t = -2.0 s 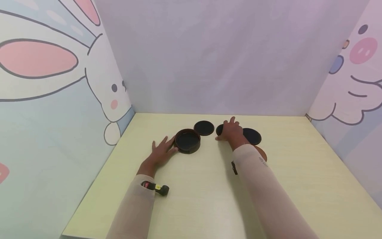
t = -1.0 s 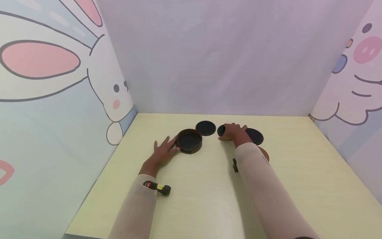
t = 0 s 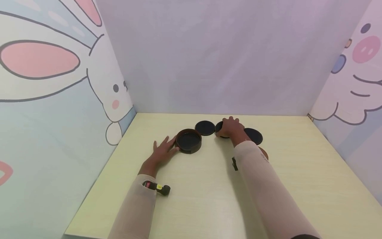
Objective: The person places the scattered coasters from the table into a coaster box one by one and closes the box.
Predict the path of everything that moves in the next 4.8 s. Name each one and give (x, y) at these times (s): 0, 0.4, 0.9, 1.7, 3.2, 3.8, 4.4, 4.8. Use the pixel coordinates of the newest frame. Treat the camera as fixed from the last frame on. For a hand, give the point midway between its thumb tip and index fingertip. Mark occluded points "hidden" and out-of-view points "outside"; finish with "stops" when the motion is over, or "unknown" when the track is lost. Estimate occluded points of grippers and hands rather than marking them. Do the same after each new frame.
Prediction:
black round coaster: (224, 129) (223, 127) (220, 127) (213, 129) (188, 139) stops
right hand: (221, 128) (218, 127) (216, 127) (210, 129) (185, 138) (184, 140) (183, 138) (187, 132)

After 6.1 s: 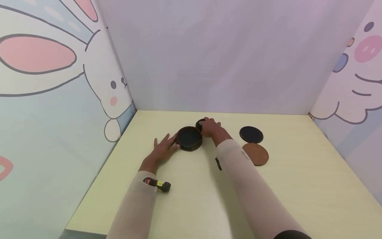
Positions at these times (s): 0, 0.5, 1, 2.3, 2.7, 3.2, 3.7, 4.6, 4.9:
black round coaster: (204, 126) (204, 126) (205, 126) (210, 131) (212, 128) (210, 125) (202, 127) (190, 135) (188, 138)
right hand: (200, 127) (200, 128) (201, 130) (205, 131) (207, 129) (205, 124) (198, 126) (185, 133) (183, 137)

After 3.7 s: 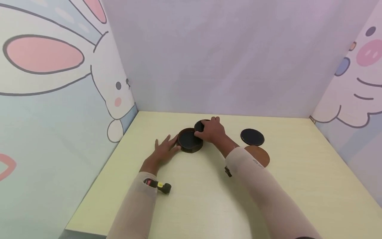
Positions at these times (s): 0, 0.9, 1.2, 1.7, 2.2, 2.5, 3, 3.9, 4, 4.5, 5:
black round coaster: (204, 128) (191, 136) stops
right hand: (199, 127) (187, 134) (184, 137) (183, 138) (184, 138) (184, 139) (185, 132) (217, 122) (222, 122) (240, 130) (246, 135)

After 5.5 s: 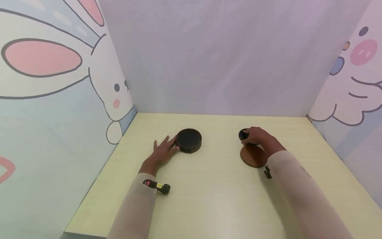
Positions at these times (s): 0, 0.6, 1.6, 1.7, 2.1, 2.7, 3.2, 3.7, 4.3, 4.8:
black round coaster: (249, 137) (250, 137) (249, 133) (248, 133) (243, 129) (227, 127) (214, 131) (202, 135) (187, 138) (186, 139)
right hand: (245, 137) (246, 137) (246, 133) (246, 133) (241, 130) (224, 129) (212, 132) (199, 138) (184, 139) (183, 140)

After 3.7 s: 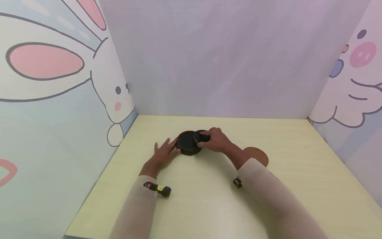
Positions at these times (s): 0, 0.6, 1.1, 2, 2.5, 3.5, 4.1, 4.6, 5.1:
black round coaster: (202, 137) (188, 140) stops
right hand: (200, 140) (185, 141) (184, 142) (183, 141) (188, 141) (219, 145) (235, 150) (249, 154) (250, 160)

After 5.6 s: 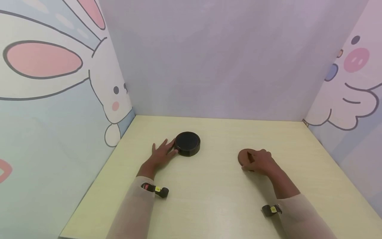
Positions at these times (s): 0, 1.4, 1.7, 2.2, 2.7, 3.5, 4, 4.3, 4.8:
brown round box lid: (251, 159) (239, 152) (236, 150) (224, 144) (212, 143) (200, 140) (192, 140) (189, 139) (187, 140)
right hand: (247, 160) (237, 153) (234, 151) (222, 146) (208, 145) (195, 144) (189, 141) (186, 140) (184, 141)

